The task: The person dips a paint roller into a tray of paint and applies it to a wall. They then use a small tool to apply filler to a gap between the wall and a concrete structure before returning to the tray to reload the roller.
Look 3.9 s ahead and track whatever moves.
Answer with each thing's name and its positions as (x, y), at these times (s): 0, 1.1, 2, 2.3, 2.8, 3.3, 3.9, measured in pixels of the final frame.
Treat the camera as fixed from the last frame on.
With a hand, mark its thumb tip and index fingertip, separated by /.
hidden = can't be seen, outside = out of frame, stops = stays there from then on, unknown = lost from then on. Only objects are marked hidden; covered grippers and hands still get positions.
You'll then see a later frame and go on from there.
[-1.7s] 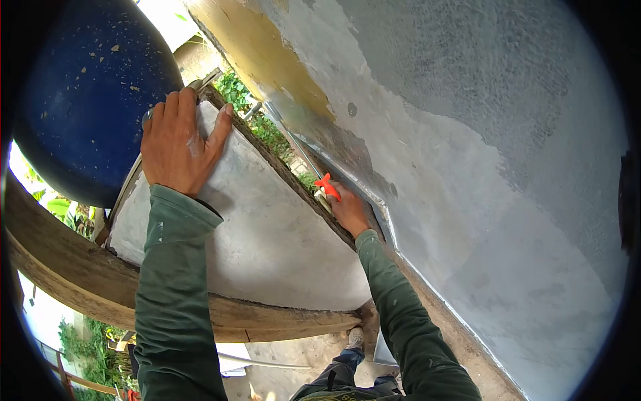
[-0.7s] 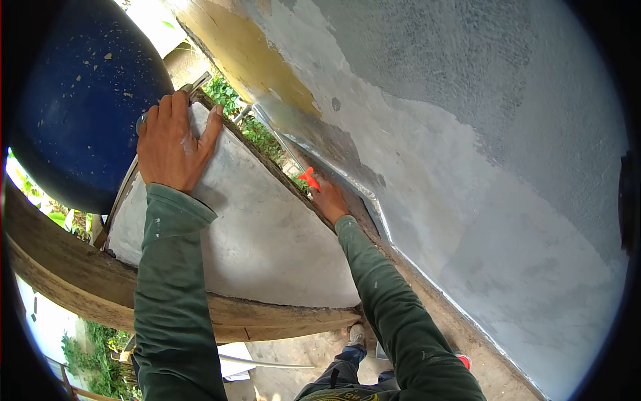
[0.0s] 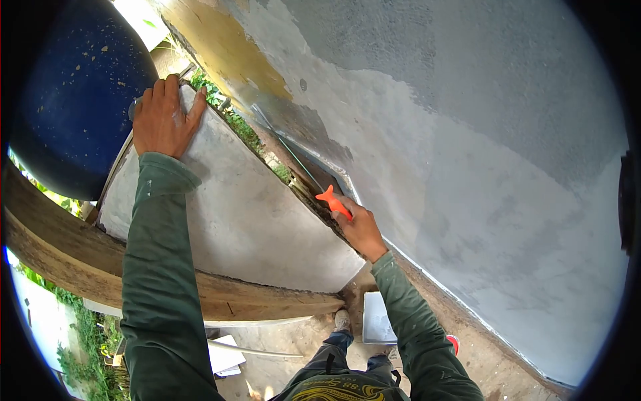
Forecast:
long paint roller with orange handle: (304, 168) (408, 277) (389, 266) (342, 228) (379, 250) (317, 203) (273, 151)
right hand: (335, 214)/(338, 195) (448, 373)/(454, 351) (423, 390)/(435, 362) (392, 338)/(403, 308) (423, 368)/(432, 341) (366, 287)/(370, 262) (303, 198)/(306, 179)

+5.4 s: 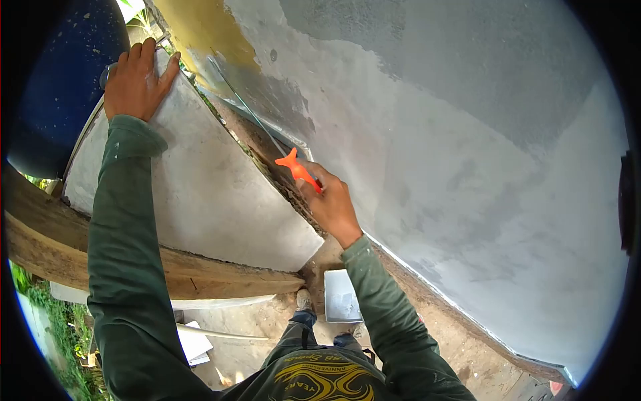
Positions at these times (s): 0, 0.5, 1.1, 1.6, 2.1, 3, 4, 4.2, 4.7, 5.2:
long paint roller with orange handle: (265, 130) (336, 201) (376, 224) (347, 205) (299, 178) (243, 128) (346, 230) (350, 277) (346, 350) (334, 357)
left hand: (173, 56)/(151, 49) (172, 56)/(151, 42) (170, 60)/(148, 51) (168, 61)/(146, 54) (168, 61)/(146, 55) (171, 59)/(149, 54) (169, 60)/(149, 51) (174, 57)/(152, 36) (273, 281)/(262, 265) outside
right hand: (299, 180)/(300, 160) (387, 278)/(387, 253) (429, 352)/(436, 325) (401, 324)/(408, 299) (346, 254)/(352, 232) (272, 169)/(276, 153) (405, 324)/(406, 300) (392, 375)/(399, 353) outside/(355, 396) (340, 385)/(339, 384)

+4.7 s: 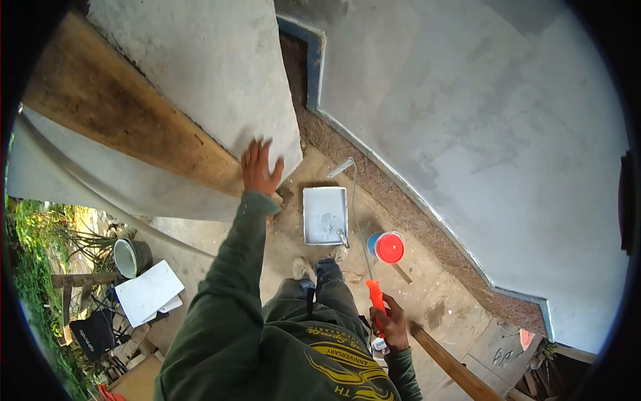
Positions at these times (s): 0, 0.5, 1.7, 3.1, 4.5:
long paint roller with orange handle: (361, 239) (334, 264) (322, 253) (322, 248) (325, 255)
left hand: (280, 158)/(269, 140) (237, 346)/(235, 348) (304, 320)/(297, 311) (305, 314)/(299, 306) (305, 313)/(299, 307)
right hand: (373, 310)/(374, 297) (345, 296)/(342, 297) (322, 275)/(326, 271) (323, 270)/(325, 269) (326, 277)/(328, 276)

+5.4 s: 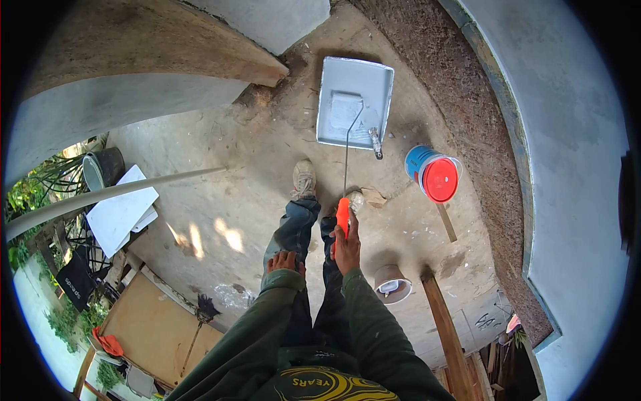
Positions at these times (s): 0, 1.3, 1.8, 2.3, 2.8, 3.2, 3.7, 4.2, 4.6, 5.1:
long paint roller with orange handle: (346, 172) (338, 197) (345, 171) (343, 184) (340, 200) (342, 173) (340, 191) (354, 190) (451, 209) hidden
left hand: (300, 266)/(293, 252) (299, 265)/(291, 252) (299, 266)/(292, 253) (299, 265)/(292, 252) (299, 265)/(292, 252) (299, 265)/(292, 253) (299, 265)/(292, 252) (291, 256)/(285, 243) (223, 162)/(216, 132) unknown
right hand: (339, 226)/(350, 209) (334, 253)/(340, 238) (342, 223)/(348, 208) (338, 238)/(346, 223) (337, 259)/(344, 246) (342, 225)/(348, 212) (340, 247)/(344, 238) (362, 266)/(359, 270) (408, 366)/(414, 352) unknown

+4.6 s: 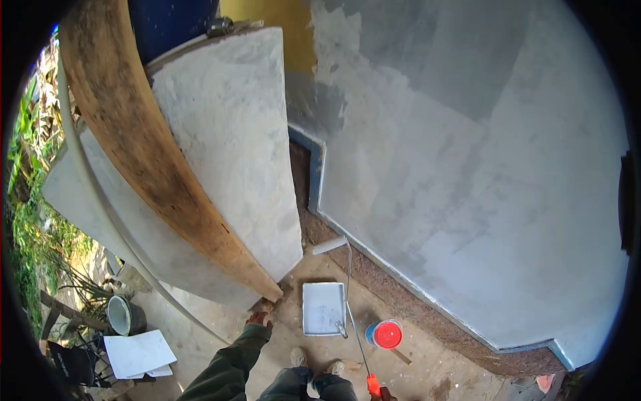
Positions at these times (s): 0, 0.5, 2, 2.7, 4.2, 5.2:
long paint roller with orange handle: (353, 321) (372, 246) (373, 192) (352, 173) (323, 133) (295, 112)
left hand: (271, 323)/(268, 312) (295, 166)/(296, 149) (267, 44)/(263, 22) stops
right hand: (374, 396)/(376, 392) (388, 361)/(387, 346) (412, 278)/(413, 256) (389, 246)/(389, 231) (351, 187)/(351, 173) (308, 152)/(310, 141)

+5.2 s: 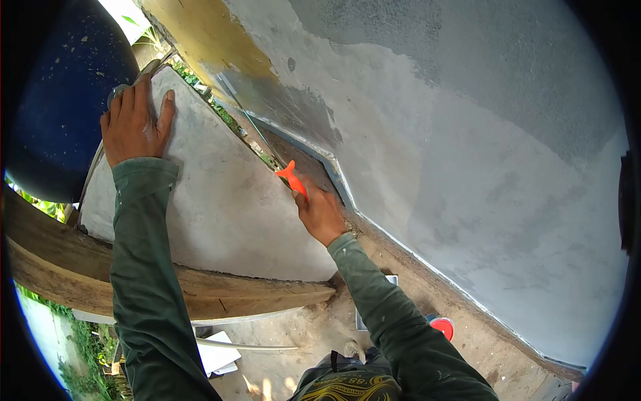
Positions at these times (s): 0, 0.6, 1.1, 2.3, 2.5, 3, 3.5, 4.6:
long paint roller with orange handle: (266, 142) (245, 116) (244, 112) (367, 226) (388, 241) (384, 243) (378, 239) (282, 156)
right hand: (296, 193)/(298, 174) (267, 146)/(269, 129) (264, 139)/(267, 125) (417, 309)/(420, 285) (439, 332)/(443, 309) (434, 329)/(438, 306) (429, 327)/(434, 305) (318, 207)/(319, 187)

